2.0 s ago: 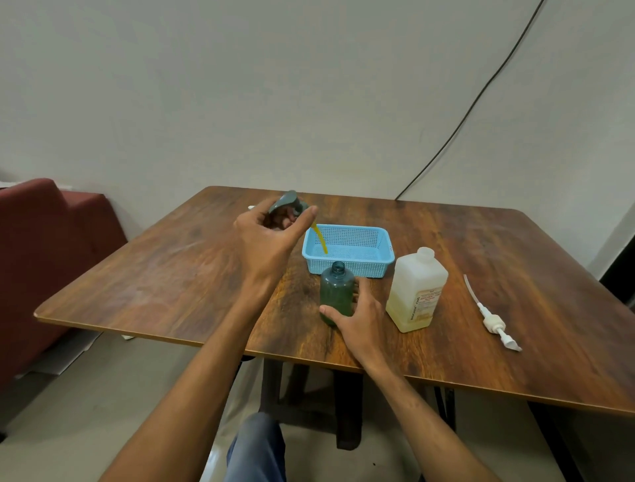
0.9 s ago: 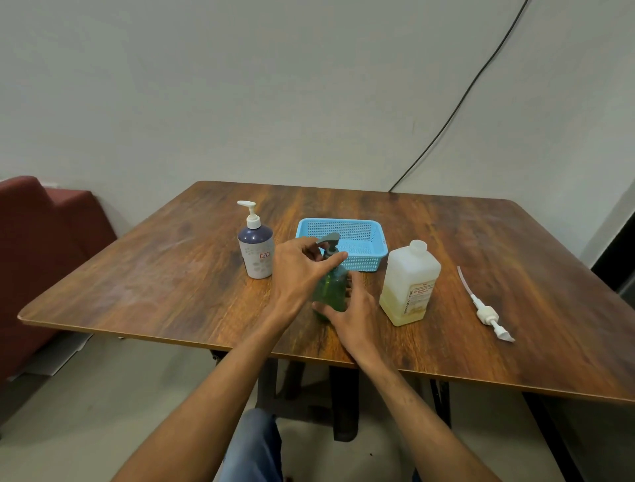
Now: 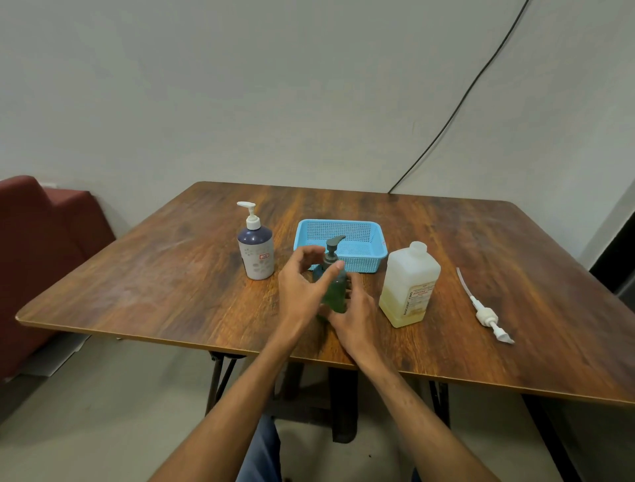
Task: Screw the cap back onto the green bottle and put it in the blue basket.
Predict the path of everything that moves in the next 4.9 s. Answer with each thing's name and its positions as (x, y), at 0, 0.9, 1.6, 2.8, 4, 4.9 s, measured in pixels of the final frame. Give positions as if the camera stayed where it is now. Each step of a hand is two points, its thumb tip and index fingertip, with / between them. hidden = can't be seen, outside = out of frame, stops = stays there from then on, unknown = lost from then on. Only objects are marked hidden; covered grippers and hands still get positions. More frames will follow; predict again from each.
green bottle: (333, 290) (331, 288) (334, 292) (332, 291) (318, 227) (315, 237)
dark green pump cap: (332, 248) (329, 250) (329, 251) (329, 250) (320, 193) (314, 209)
left hand: (338, 262)/(323, 248) (332, 261)/(326, 245) (342, 261)/(330, 246) (337, 273)/(328, 250) (313, 226)/(310, 208) (309, 238)/(304, 217)
right hand: (316, 304)/(341, 269) (315, 303)/(339, 266) (319, 304)/(340, 266) (318, 304)/(337, 267) (312, 232)/(324, 215) (309, 246)/(321, 225)

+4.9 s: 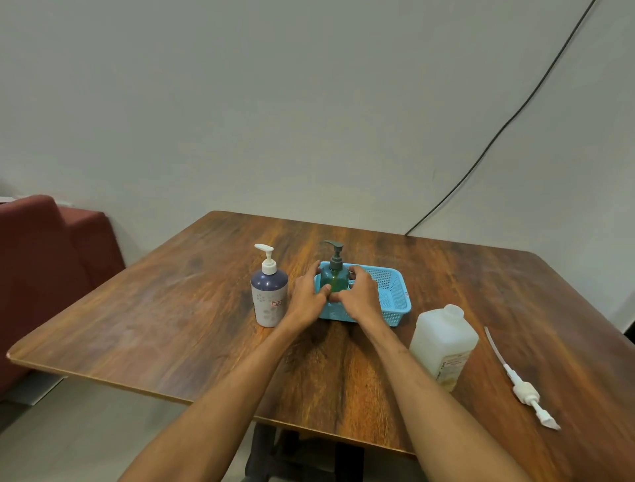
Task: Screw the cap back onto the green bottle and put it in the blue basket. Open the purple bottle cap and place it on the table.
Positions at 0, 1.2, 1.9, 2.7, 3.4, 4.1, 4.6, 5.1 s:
purple bottle: (270, 298) (270, 296) (347, 343) (356, 352) stops
white pump cap: (268, 260) (267, 260) (351, 301) (362, 310) (364, 313) (364, 308) (359, 295) (362, 255)
left hand: (329, 286)/(325, 263) (275, 297)/(257, 268) (360, 349)/(334, 305) (361, 317)/(365, 303) (358, 322)/(360, 300) (382, 319)/(372, 297) (372, 307)/(358, 289) (378, 263)/(362, 247)
right hand: (328, 294)/(342, 272) (268, 305)/(280, 267) (346, 347)/(363, 305) (341, 365)/(372, 316) (339, 365)/(370, 317) (343, 362)/(377, 313) (341, 362)/(375, 314) (341, 365)/(372, 318)

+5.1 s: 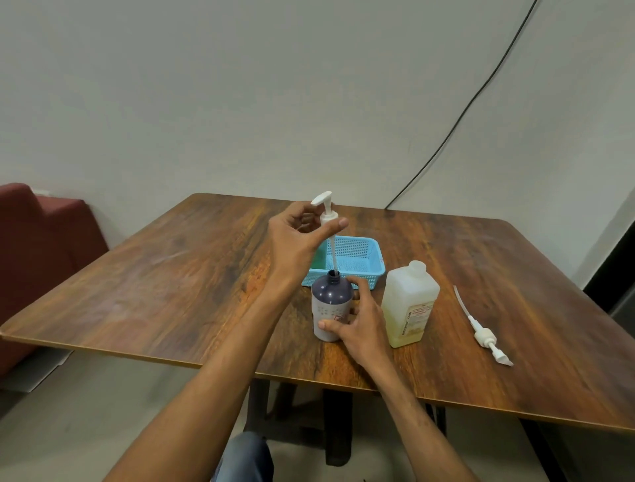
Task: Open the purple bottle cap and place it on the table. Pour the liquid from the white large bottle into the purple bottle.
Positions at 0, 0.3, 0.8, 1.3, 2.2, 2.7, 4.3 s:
white pump cap: (328, 215) (329, 214) (325, 217) (318, 213) (269, 278) (271, 318) (274, 318)
left hand: (343, 223)/(330, 209) (343, 222)/(328, 209) (339, 226)/(323, 215) (332, 219)/(317, 207) (280, 281)/(276, 268) (279, 324)/(285, 313) (362, 315)/(319, 268)
right hand: (318, 321)/(345, 278) (319, 320)/(346, 277) (317, 320)/(346, 277) (318, 321)/(347, 278) (319, 322)/(344, 280) (319, 321)/(345, 279) (382, 307)/(440, 279)

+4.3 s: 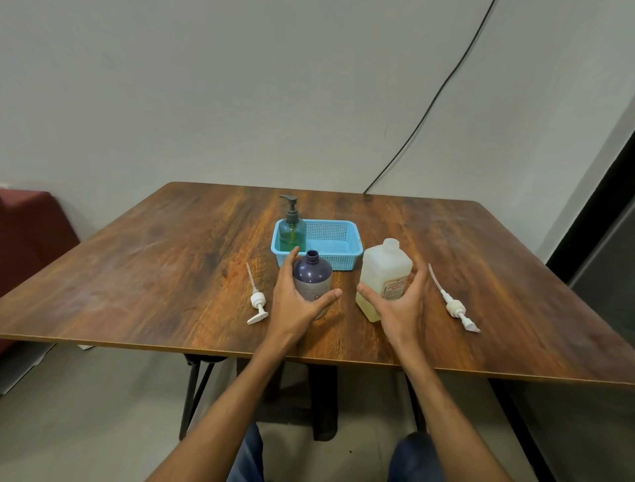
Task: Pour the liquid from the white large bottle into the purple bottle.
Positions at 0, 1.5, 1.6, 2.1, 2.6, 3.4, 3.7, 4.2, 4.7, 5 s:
purple bottle: (313, 282) (330, 265) stops
large white bottle: (384, 278) (380, 241) (380, 239) (381, 238) stops
left hand: (340, 292)/(297, 249) (352, 277)/(323, 235) stops
right hand: (359, 283)/(412, 255) (395, 260)/(388, 220) (395, 258)/(389, 218) (404, 251)/(391, 214) (406, 264)/(391, 222) (403, 266)/(391, 222) (402, 267)/(389, 221) (399, 262)/(388, 218) (402, 261)/(389, 220) (403, 259)/(389, 219)

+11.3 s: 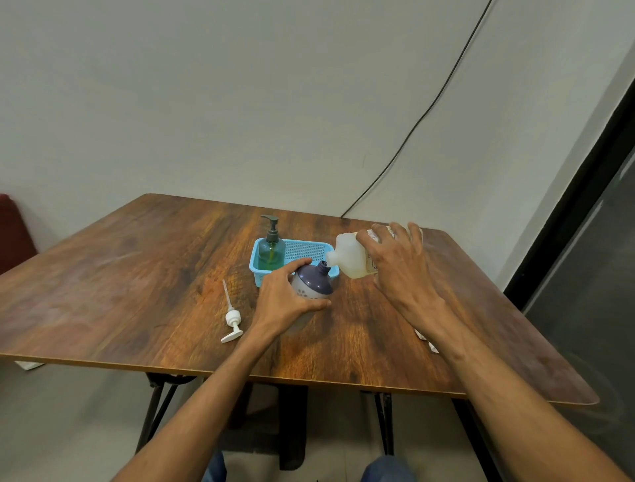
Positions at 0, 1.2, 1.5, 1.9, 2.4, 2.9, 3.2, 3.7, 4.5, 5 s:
right hand: (380, 283)/(368, 242) (382, 281)/(369, 241) (385, 278)/(369, 242) (384, 277)/(369, 241) (386, 278)/(369, 240) (387, 277)/(369, 240) (386, 275)/(369, 239) (388, 271)/(368, 238) (385, 269)/(367, 236) (354, 290)/(370, 253)

